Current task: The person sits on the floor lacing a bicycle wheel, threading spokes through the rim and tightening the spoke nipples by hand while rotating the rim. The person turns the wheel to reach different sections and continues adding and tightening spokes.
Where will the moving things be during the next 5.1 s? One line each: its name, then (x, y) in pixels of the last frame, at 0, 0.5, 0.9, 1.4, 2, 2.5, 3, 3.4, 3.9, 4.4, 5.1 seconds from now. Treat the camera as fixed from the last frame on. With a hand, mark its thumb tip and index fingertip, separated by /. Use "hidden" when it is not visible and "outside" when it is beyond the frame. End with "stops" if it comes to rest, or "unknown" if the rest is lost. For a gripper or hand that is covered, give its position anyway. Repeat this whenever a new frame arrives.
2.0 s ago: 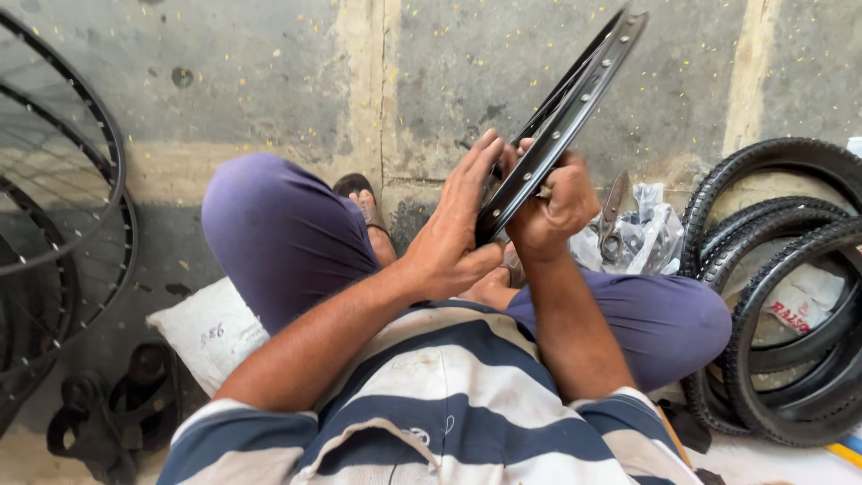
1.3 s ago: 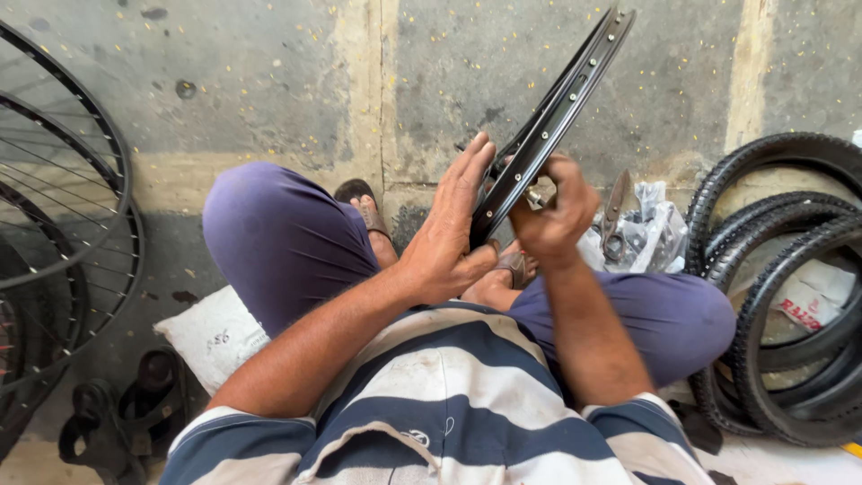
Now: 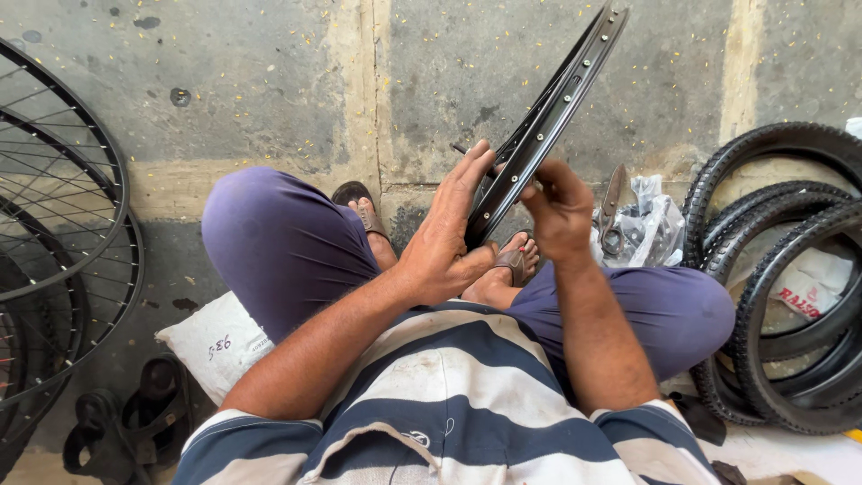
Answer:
black spoked bicycle wheel: (528, 156) (523, 158) (524, 160) (522, 159) (522, 157) (507, 153) (510, 159) (513, 165) (509, 162) (513, 164) (517, 168)
small metal spoke wrench: (536, 186) (534, 191) (533, 195) (526, 193) (532, 187) (519, 178) (519, 184) (523, 188) (524, 196) stops
left hand: (482, 249)/(484, 151) (480, 249)/(479, 152) (486, 251)/(482, 156) (482, 249)/(477, 154) (480, 248)/(475, 154) (490, 225)/(475, 125) (478, 236)/(493, 143) (480, 246)/(483, 150) (480, 179)/(505, 163) (478, 172)/(509, 179) (486, 178)/(509, 174)
right hand: (521, 182)/(520, 163) (513, 185)/(499, 150) (504, 179)/(517, 167) (505, 203)/(509, 150) (514, 191)/(516, 170) (510, 186)/(514, 162) (517, 181)/(518, 165) (506, 190)/(520, 157) (499, 188)/(516, 152) (490, 175)/(515, 173) (492, 174)/(522, 187)

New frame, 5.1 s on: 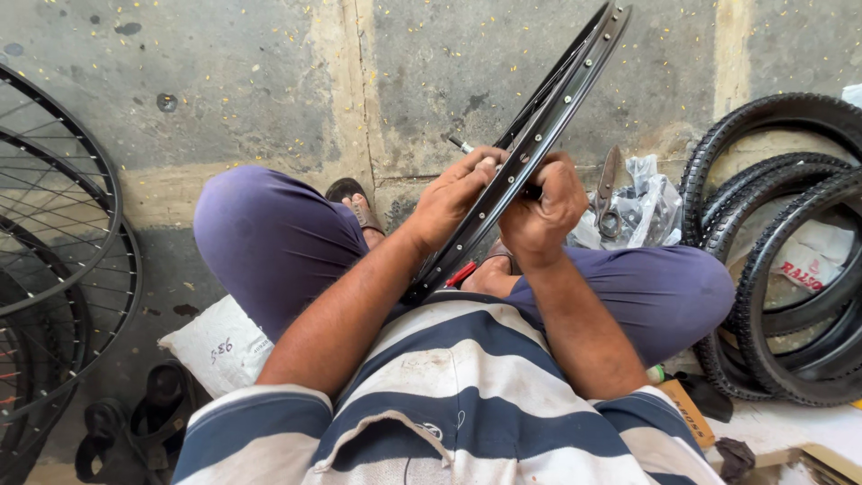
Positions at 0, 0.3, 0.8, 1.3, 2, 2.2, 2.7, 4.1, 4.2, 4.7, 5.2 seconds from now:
black spoked bicycle wheel: (520, 156) (520, 155) (522, 153) (527, 162) (526, 158) (519, 160) (512, 142) (502, 146) (500, 141) (510, 149) (519, 154)
small metal spoke wrench: (531, 191) (530, 187) (528, 197) (546, 194) (544, 186) (538, 180) (522, 168) (518, 176) (519, 169) (528, 173) (542, 183)
left hand: (488, 168)/(511, 162) (499, 158)/(530, 169) (478, 153)/(520, 165) (508, 173)/(533, 179) (480, 175)/(502, 165) (447, 277)/(444, 225) (479, 204)/(493, 133) (466, 152)/(493, 139) (478, 147)/(504, 148) (478, 167)/(507, 159) (502, 161)/(527, 165)
right hand: (495, 164)/(525, 176) (507, 206)/(512, 152) (486, 170)/(520, 185) (513, 200)/(507, 161) (528, 188)/(532, 164) (540, 155)/(536, 153) (511, 173)/(518, 158) (480, 150)/(507, 148) (493, 173)/(508, 145) (485, 155)/(516, 163) (510, 190)/(505, 149)

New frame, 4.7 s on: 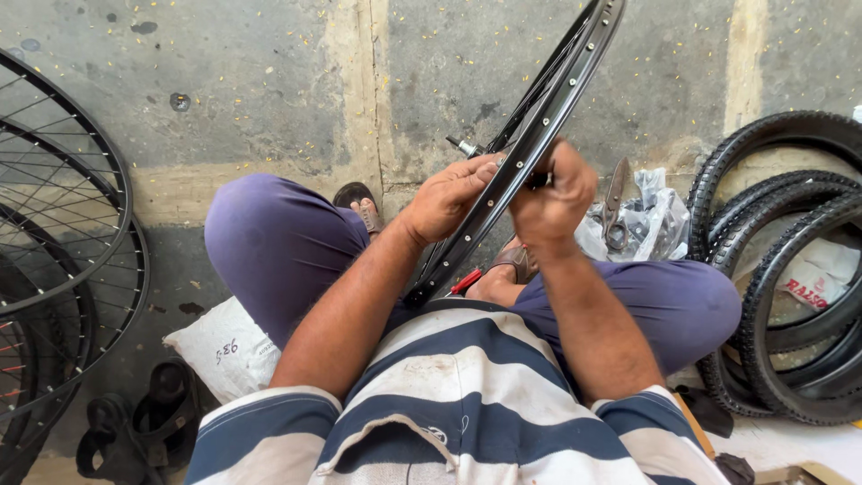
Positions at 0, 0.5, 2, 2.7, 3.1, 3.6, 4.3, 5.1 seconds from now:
black spoked bicycle wheel: (520, 154) (529, 159) (527, 159) (530, 161) (534, 160) (530, 158) (480, 144) (482, 152)
small metal spoke wrench: (537, 179) (553, 189) (550, 188) (552, 185) (556, 182) (549, 175) (493, 155) (496, 150)
left hand: (485, 171)/(515, 164) (511, 166)/(536, 171) (497, 173)/(525, 166) (503, 169)/(527, 173) (515, 174)/(538, 161) (504, 162)/(520, 150) (473, 204)/(465, 113) (509, 188)/(474, 95)
right hand: (494, 159)/(525, 168) (519, 196)/(515, 153) (512, 172)/(542, 182) (518, 201)/(508, 156) (536, 194)/(517, 160) (520, 184)/(518, 150) (491, 170)/(498, 148) (476, 137)/(498, 138)

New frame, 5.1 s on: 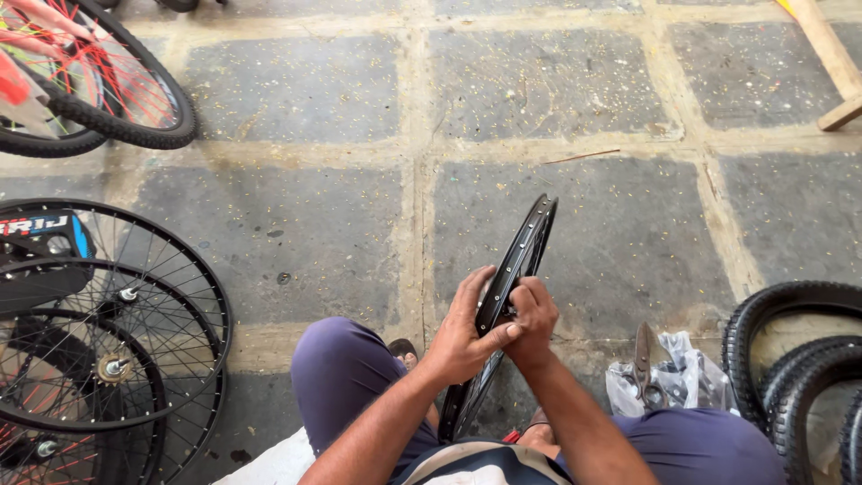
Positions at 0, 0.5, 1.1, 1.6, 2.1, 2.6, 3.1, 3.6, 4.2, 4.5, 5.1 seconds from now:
black spoked bicycle wheel: (498, 307) (499, 310) (513, 309) (513, 307) (517, 308) (519, 310) (521, 309) (523, 312) (526, 313) (525, 312) (517, 312)
small metal spoke wrench: (513, 309) (515, 313) hidden hidden (539, 329) (541, 332) (544, 335) (544, 334) (545, 321) (546, 315) (547, 302)
left hand: (517, 330)/(487, 266) (517, 334)/(488, 269) (530, 356)/(502, 284) (531, 357)/(501, 284) (532, 360)/(503, 287) (529, 359)/(502, 288) (535, 364)/(506, 290) (537, 363)/(507, 291) (539, 366)/(512, 295) (538, 368)/(510, 294) (506, 375)/(504, 303)
right hand: (496, 299)/(513, 299) (502, 305)/(514, 290) (526, 331)/(515, 304) (532, 333)/(539, 317) (512, 329)/(509, 303) (527, 338)/(512, 315) (518, 333)/(531, 320) (521, 338)/(529, 313) (507, 326)/(513, 307) (546, 334)/(524, 311) (542, 311)/(550, 295)

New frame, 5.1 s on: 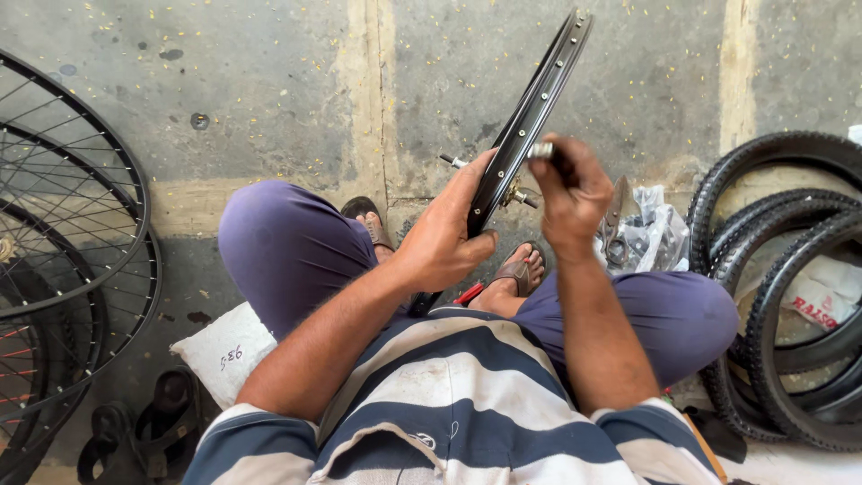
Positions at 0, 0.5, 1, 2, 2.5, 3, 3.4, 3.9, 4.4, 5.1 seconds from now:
small metal spoke wrench: (541, 151) (526, 163) (510, 175) (521, 192) (534, 193) stops
left hand: (487, 238)/(491, 154) (489, 233)/(468, 131) (455, 168)/(486, 150) (484, 176)/(517, 183) (485, 181)/(514, 178) (474, 160)/(527, 178) (454, 157)/(526, 178) (488, 189)/(518, 181) (488, 185)/(512, 177) (472, 163)/(500, 157)
right hand: (534, 161)/(546, 142) (520, 164)/(495, 157) (496, 186)/(503, 153) (502, 209)/(499, 159) (499, 191)/(519, 179) (513, 209)/(500, 170) (502, 191)/(505, 152) (510, 192)/(518, 172) (494, 202)/(498, 169) (512, 186)/(517, 177)

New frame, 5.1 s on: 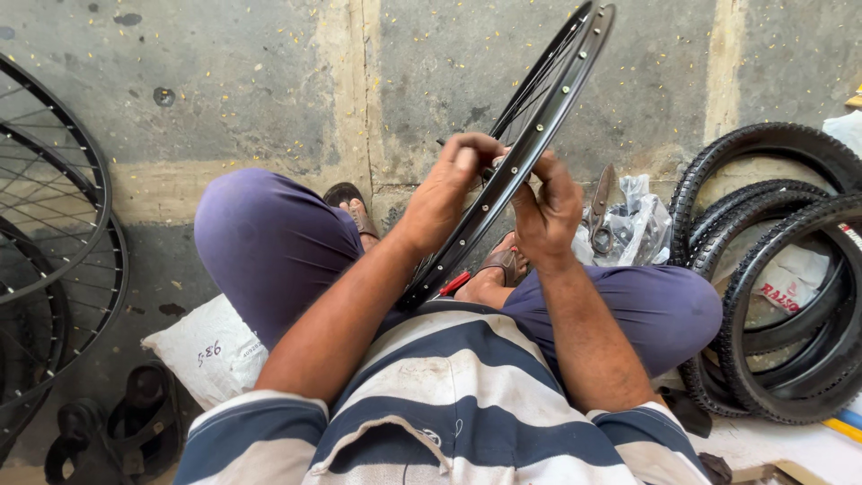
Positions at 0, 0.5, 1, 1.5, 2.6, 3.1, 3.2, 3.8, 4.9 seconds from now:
black spoked bicycle wheel: (515, 156) (479, 164) (473, 161) (475, 148) (464, 160) (466, 162) (465, 160) (477, 166) (492, 167)
small metal spoke wrench: (531, 178) (488, 165) (486, 167) hidden (474, 162) (499, 172) (498, 177) (503, 185) (509, 196)
left hand: (468, 150)/(495, 143) (491, 224)/(467, 127) (475, 219)/(443, 131) (456, 246)/(459, 186) (486, 189)/(453, 106) (438, 154)/(461, 137) (443, 152)/(466, 143) (437, 140)/(482, 150) (474, 172)/(486, 169)
right hand: (509, 175)/(514, 165) (484, 167)/(470, 138) (462, 172)/(472, 144) (499, 126)/(492, 126) (455, 164)/(465, 135) (473, 174)/(480, 147) (471, 180)/(478, 152) (472, 189)/(478, 156) (472, 174)/(505, 182)

